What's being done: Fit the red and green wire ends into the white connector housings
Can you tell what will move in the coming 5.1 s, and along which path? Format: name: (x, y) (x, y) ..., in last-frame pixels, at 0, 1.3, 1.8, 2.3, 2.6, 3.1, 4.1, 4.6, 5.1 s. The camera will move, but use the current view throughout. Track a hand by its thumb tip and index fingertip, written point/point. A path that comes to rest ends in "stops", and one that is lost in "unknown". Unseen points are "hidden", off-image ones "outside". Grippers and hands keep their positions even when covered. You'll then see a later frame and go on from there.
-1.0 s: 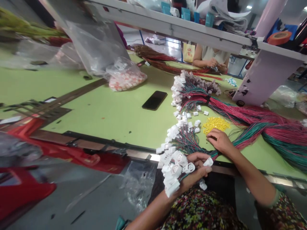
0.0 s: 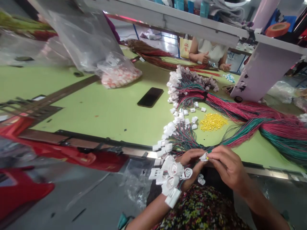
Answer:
red and green wire bundle with white connectors: (172, 174) (175, 176) (176, 165) (171, 169) (172, 163) (170, 160) (169, 159) (169, 161) (168, 166)
left hand: (204, 160)/(206, 155) (206, 161)/(208, 156) (207, 151)/(207, 150) (209, 166)/(207, 153) (208, 160)/(210, 156) (205, 156)/(205, 149) (205, 156)/(206, 155) (207, 160)/(208, 155) (206, 164)/(207, 155)
right hand: (212, 159)/(205, 158) (206, 160)/(205, 153) (213, 185)/(211, 181) (209, 164)/(208, 160) (213, 164)/(208, 161) (209, 135)/(204, 136) (210, 153)/(207, 153) (212, 154)/(206, 155) (212, 159)/(207, 160)

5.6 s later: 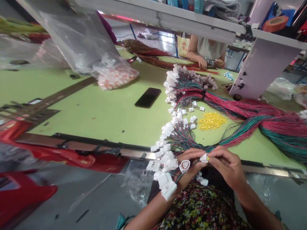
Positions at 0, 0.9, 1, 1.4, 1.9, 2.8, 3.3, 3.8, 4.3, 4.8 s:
red and green wire bundle with white connectors: (166, 167) (169, 171) (172, 172) (172, 161) (172, 172) (169, 159) (168, 158) (169, 159) (169, 162) (169, 170)
small yellow clip: hidden hidden hidden hidden hidden hidden (209, 148) (210, 151) (212, 155) (210, 158)
left hand: (206, 163)/(206, 155) (209, 162)/(210, 156) (209, 162)/(210, 155) (201, 150)/(204, 152) unknown
right hand: (210, 159)/(207, 159) (209, 159)/(209, 156) (208, 161)/(208, 155) (217, 184)/(217, 184) (210, 160)/(208, 157) (211, 131)/(211, 132) (209, 151)/(209, 150) (211, 156)/(206, 156) (213, 155)/(210, 155) (213, 160)/(209, 159)

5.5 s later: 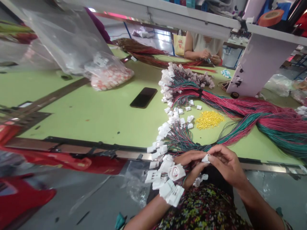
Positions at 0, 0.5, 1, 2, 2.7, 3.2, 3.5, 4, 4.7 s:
red and green wire bundle with white connectors: (169, 176) (171, 164) (172, 172) (165, 163) (163, 164) (163, 163) (162, 164) (164, 173) (165, 176)
small yellow clip: hidden hidden hidden hidden hidden hidden (204, 136) (203, 156) (204, 156)
left hand: (206, 163)/(210, 156) (201, 151)/(206, 151) (208, 163)/(205, 152) (204, 153)/(203, 149) (202, 152)/(202, 149) (202, 152)/(202, 150) (200, 153)/(200, 148) (200, 159)/(202, 151) (202, 162)/(206, 154)
right hand: (207, 158)/(207, 157) (215, 185)/(215, 185) (203, 158)/(201, 157) (212, 131)/(210, 132) (211, 133)/(208, 135) (207, 136)/(203, 138) (205, 136)/(203, 138) (209, 157)/(202, 156) (207, 158)/(203, 159)

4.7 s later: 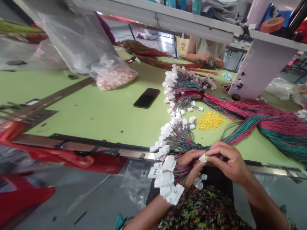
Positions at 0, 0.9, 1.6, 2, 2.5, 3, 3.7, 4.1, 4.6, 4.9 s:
red and green wire bundle with white connectors: (167, 175) (166, 168) (187, 172) (191, 174) (173, 159) (172, 159) (172, 161) (170, 160) (171, 164) (171, 166)
left hand: (203, 162)/(208, 155) (205, 166)/(203, 151) (211, 161)/(206, 170) unknown
right hand: (209, 158)/(205, 159) (216, 172)/(211, 169) (203, 163)/(205, 155) (207, 164)/(204, 159) (210, 154)/(209, 151) (215, 129)/(213, 130) (211, 148)/(206, 148) (209, 147)/(208, 149) stops

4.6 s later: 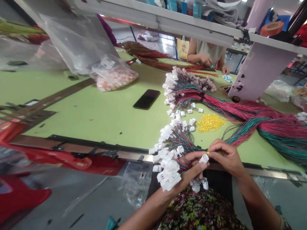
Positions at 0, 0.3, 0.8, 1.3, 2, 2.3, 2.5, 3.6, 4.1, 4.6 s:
red and green wire bundle with white connectors: (170, 167) (170, 169) (172, 176) (173, 181) (174, 183) (171, 175) (165, 160) (173, 156) (175, 157) (179, 158)
small yellow clip: (208, 153) (208, 153) (208, 159) (206, 160) hidden hidden hidden hidden hidden hidden
left hand: (207, 164)/(209, 154) (207, 164)/(209, 155) (205, 163)/(205, 154) (203, 164)/(207, 155) (204, 165)/(206, 155) (210, 177)/(204, 155) (192, 152)/(200, 152) (185, 154)/(195, 157) (202, 157)/(202, 161) (207, 162)/(207, 162)
right hand: (208, 153)/(209, 154) (208, 152)/(207, 153) (211, 159)/(207, 159) (209, 161)/(206, 161) (206, 162)/(206, 158) (214, 168)/(212, 166) (216, 187)/(215, 186) (189, 168)/(186, 171) (208, 159)/(207, 145) (210, 161)/(206, 158)

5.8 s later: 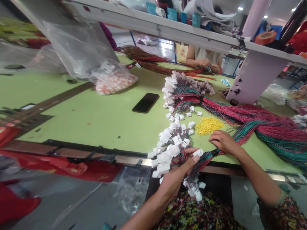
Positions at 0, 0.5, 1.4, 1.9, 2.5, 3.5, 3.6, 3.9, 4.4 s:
red and green wire bundle with white connectors: (169, 153) (167, 161) (168, 165) (170, 167) (172, 171) (166, 158) (166, 158) (166, 159) (167, 164)
left hand: (199, 155)/(198, 151) (198, 160)/(196, 156) (200, 163)/(201, 160) (199, 167)/(200, 158) (205, 171)/(204, 169) (193, 156)/(192, 152) (193, 156)/(192, 152) (195, 156)/(194, 152) (194, 161)/(194, 156)
right hand: (211, 141)/(209, 144) (208, 157)/(202, 157) (203, 161)/(204, 158) (212, 182)/(206, 180) (205, 166)/(206, 162) (206, 140)/(204, 140) (205, 141)/(204, 140) (203, 140)/(203, 142) (204, 159)/(199, 160)

